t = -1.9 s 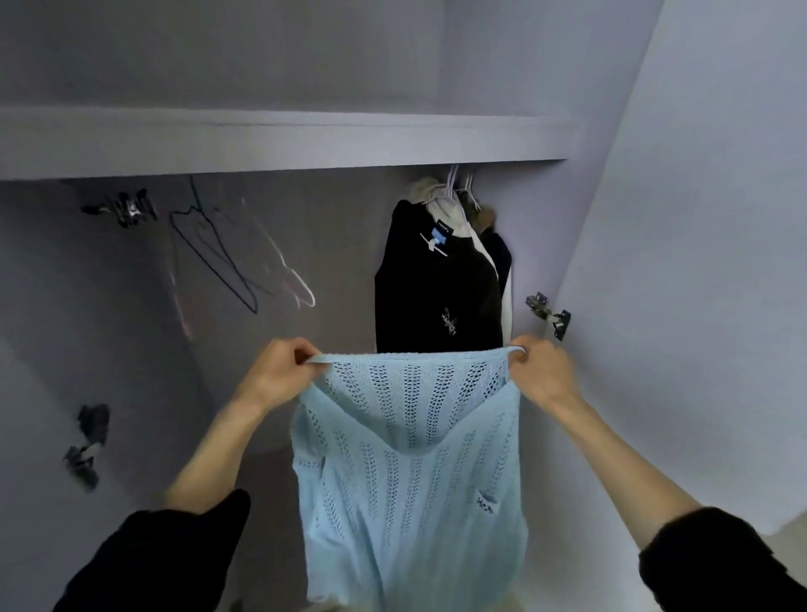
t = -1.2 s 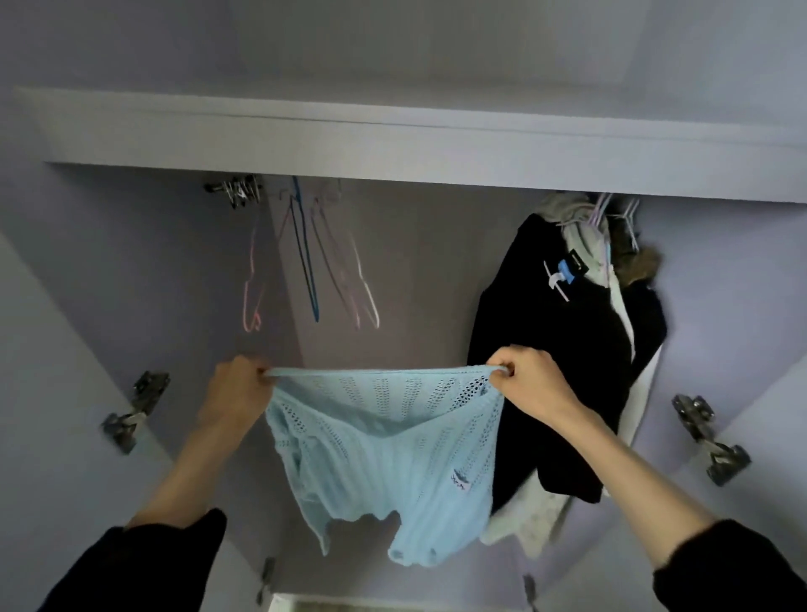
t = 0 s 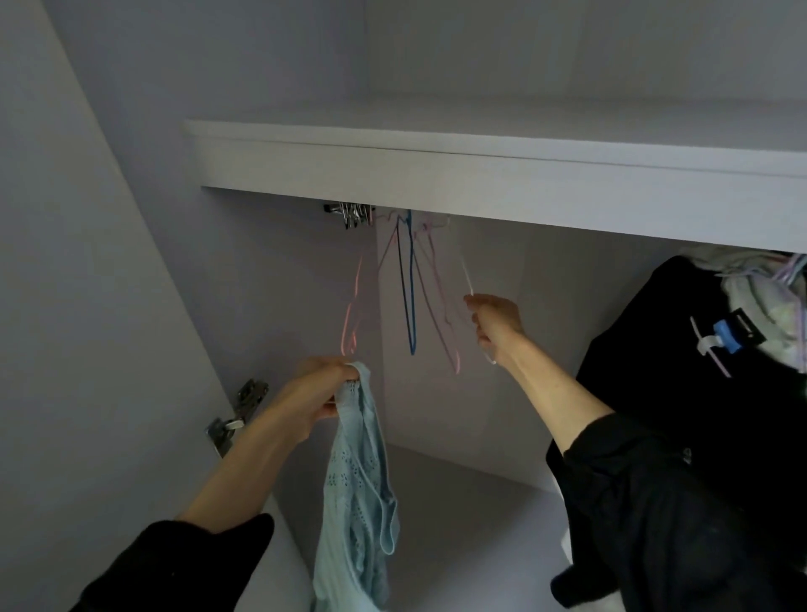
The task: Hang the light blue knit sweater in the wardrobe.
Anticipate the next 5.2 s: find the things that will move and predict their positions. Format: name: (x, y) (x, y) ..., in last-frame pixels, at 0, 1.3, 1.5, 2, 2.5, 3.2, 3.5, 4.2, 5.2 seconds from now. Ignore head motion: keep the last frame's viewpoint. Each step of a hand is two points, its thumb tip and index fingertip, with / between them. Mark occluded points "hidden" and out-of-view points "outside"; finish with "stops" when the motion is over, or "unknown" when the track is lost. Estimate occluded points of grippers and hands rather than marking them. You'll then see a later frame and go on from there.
light blue knit sweater: (353, 492) (421, 579) (410, 581) (401, 526) (423, 509) (408, 511) (411, 509) (447, 521) (502, 567)
white wire hanger: (473, 297) (563, 510) (560, 517) (489, 489) (516, 464) (463, 379) (437, 405) (465, 397) (545, 424)
left hand: (353, 377)/(366, 372) (396, 434)/(401, 435) (386, 437)/(388, 441) (441, 408)/(444, 420) (482, 409)/(482, 403) (414, 353)/(422, 346) (388, 380)/(396, 374) (417, 376)/(423, 365) (448, 389)/(454, 390)
right hand: (473, 308)/(461, 304) (579, 483)/(559, 486) (579, 483)/(561, 490) (486, 453)/(473, 462) (512, 420)/(497, 423) (547, 524)/(547, 506) (597, 490)/(593, 490) (530, 431)/(530, 437) (554, 384)/(546, 410)

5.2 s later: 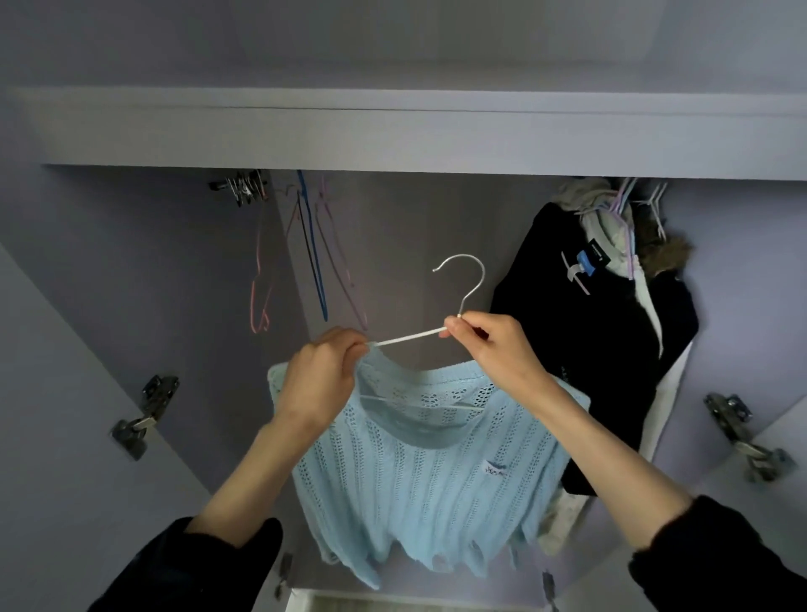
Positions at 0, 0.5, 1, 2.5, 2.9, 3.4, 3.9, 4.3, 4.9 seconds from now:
light blue knit sweater: (422, 480) (398, 457) (391, 437) (527, 408) (533, 364) (546, 348) (560, 360) (573, 402) hidden
white wire hanger: (444, 353) (401, 330) (405, 321) (548, 289) (586, 229) (592, 227) (609, 230) (627, 243) hidden
left hand: (358, 341)/(364, 342) (315, 331)/(324, 331) (314, 327)/(325, 327) (462, 242)/(519, 176) (429, 240)/(502, 157) (430, 239)/(499, 156) (440, 246)/(500, 163) (380, 397)/(390, 335) unknown
right hand: (447, 318)/(445, 343) (513, 329)/(507, 322) (495, 319)/(496, 294) (540, 317)/(534, 285) (572, 247)/(569, 223) (584, 243)/(590, 221) (618, 257)/(605, 239) (522, 327)/(512, 306) unknown

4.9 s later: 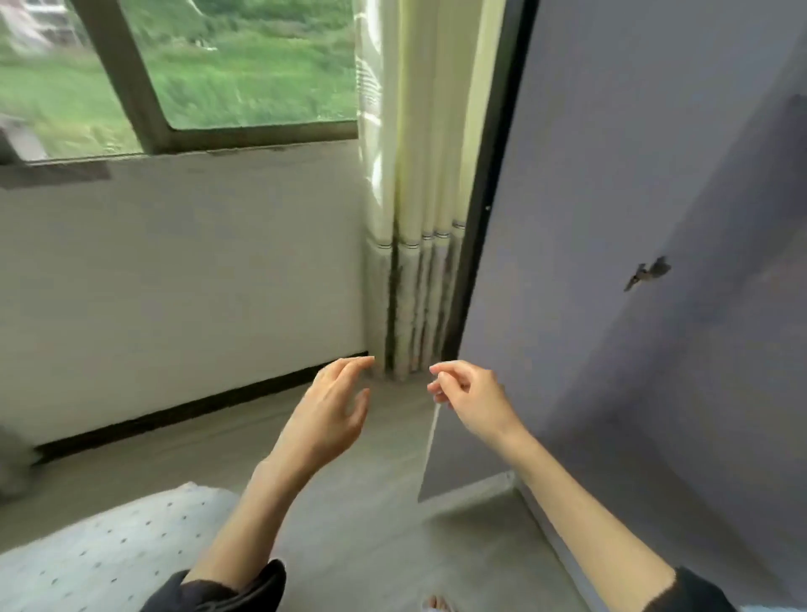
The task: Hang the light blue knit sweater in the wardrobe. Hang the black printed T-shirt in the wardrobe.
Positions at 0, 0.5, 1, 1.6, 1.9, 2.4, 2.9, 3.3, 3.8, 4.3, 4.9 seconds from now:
left hand: (367, 388)/(373, 352) (85, 356)/(69, 334) outside outside outside outside unknown
right hand: (442, 378)/(426, 376) (173, 301)/(160, 306) outside outside outside outside unknown

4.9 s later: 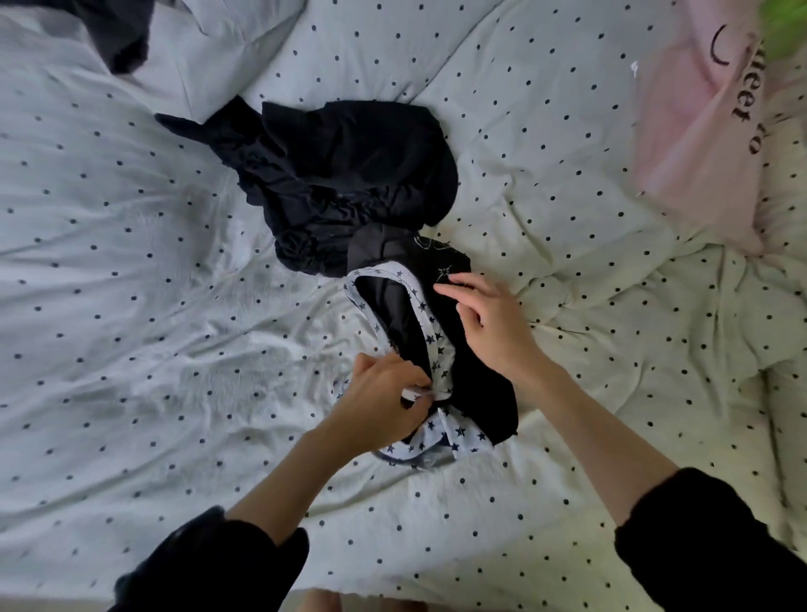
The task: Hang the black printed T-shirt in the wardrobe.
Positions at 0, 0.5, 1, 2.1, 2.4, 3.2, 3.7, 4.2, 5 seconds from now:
black printed T-shirt with star trim: (435, 353) (311, 406) outside hidden hidden outside outside outside outside
left hand: (432, 386)/(428, 388) (70, 419)/(87, 404) unknown
right hand: (460, 303)/(436, 284) (294, 353)/(294, 340) outside unknown

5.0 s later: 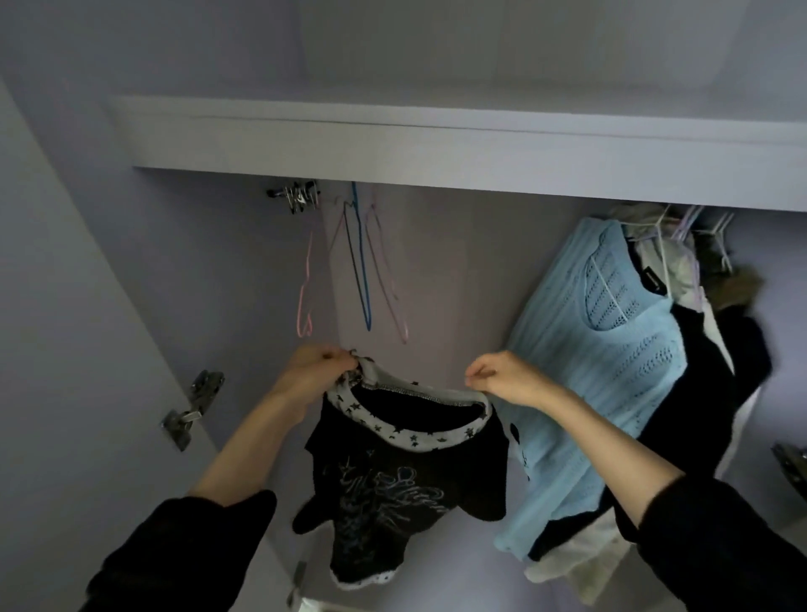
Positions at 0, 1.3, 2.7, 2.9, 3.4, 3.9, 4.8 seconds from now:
black printed T-shirt with star trim: (397, 477) (360, 459) (414, 457) (425, 458) (389, 487) (395, 466) (434, 478)
pink hanger: (386, 271) (490, 360) (457, 423) (450, 421) (442, 419) (367, 380) (412, 381)
left hand: (352, 362)/(354, 369) (346, 375)/(347, 371) (420, 378)/(423, 375) (403, 386)/(408, 387) (407, 379)/(418, 381) (333, 356)/(343, 364) (384, 351)/(396, 355)
right hand: (464, 382)/(462, 378) (478, 364)/(483, 391) (456, 365)/(448, 405) (473, 374)/(453, 379) (440, 447)/(441, 450) (511, 410)/(511, 411) (443, 383)/(441, 377)

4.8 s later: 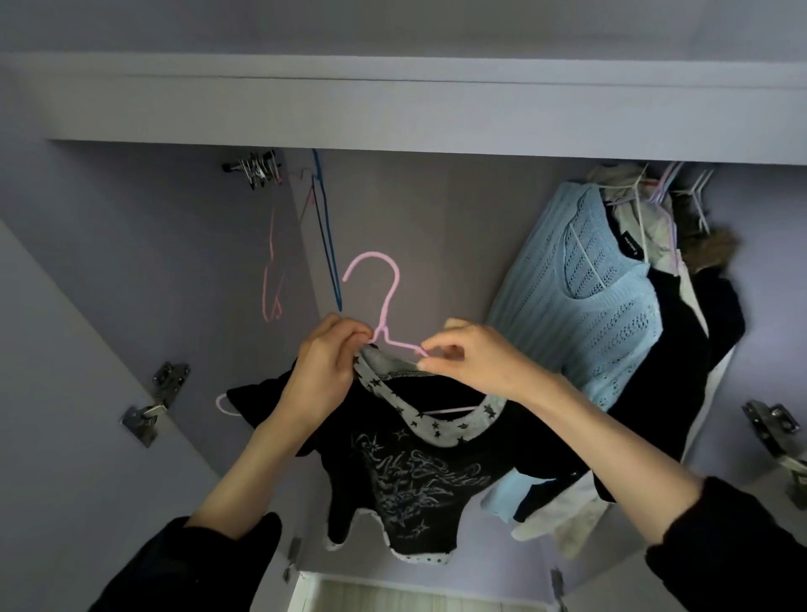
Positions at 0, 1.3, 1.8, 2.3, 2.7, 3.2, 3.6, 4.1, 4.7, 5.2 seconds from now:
black printed T-shirt with star trim: (410, 461) (447, 433) (447, 461) (448, 482) (524, 496) (532, 367) (532, 339) (542, 341) (533, 355) (533, 355)
pink hanger: (385, 363) (479, 327) (475, 342) (486, 366) (529, 359) (600, 250) (601, 222) (612, 223) (631, 219) hidden
left hand: (353, 334)/(366, 337) (320, 353)/(323, 331) (355, 358)/(357, 361) (359, 365)/(368, 363) (423, 360)/(439, 337) (456, 236)/(527, 163) (450, 219)/(517, 146) (454, 216)/(517, 144) (423, 325)/(446, 253) outside
right hand: (417, 364)/(416, 357) (495, 317)/(488, 321) (494, 333)/(490, 340) (513, 377)/(492, 373) (549, 368)/(529, 356) (586, 267)/(576, 238) (594, 220)/(587, 199) (613, 238)/(603, 228) (559, 278)/(561, 254) outside

